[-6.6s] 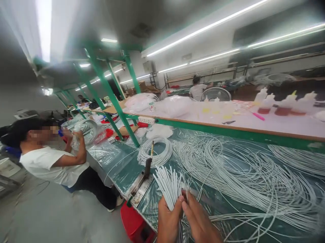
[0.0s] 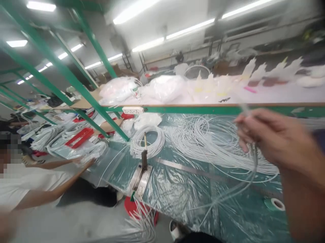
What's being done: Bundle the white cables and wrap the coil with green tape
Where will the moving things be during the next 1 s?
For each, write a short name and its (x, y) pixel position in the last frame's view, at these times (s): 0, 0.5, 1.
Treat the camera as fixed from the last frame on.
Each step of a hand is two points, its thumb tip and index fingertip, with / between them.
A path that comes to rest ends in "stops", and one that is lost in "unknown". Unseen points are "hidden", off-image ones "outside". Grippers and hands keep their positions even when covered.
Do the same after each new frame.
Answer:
bundle of white cables: hidden (121, 150) (136, 152)
few loose white cables: (250, 177) (155, 142) hidden
right hand: (242, 122)/(231, 124) (152, 154)/(152, 175) (165, 172)/(162, 180)

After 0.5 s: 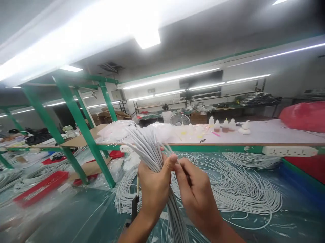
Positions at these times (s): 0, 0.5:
left hand: (175, 151)/(168, 159) (168, 154)/(171, 164)
right hand: (175, 167)/(175, 182) (179, 187)/(176, 196)

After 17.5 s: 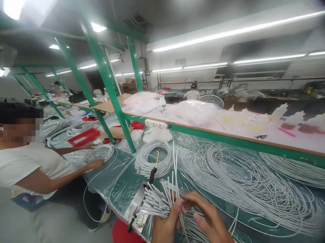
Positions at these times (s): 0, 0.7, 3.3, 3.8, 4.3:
bundle of white cables: (165, 205) (154, 223) outside outside (191, 229)
left hand: (180, 197)/(181, 203) (167, 210)/(171, 224) unknown
right hand: (187, 210)/(181, 203) (171, 215)/(162, 202) outside unknown

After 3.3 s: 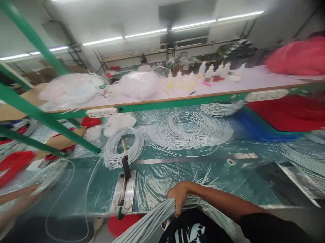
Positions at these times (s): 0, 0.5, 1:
bundle of white cables: (165, 211) (161, 202) (155, 192)

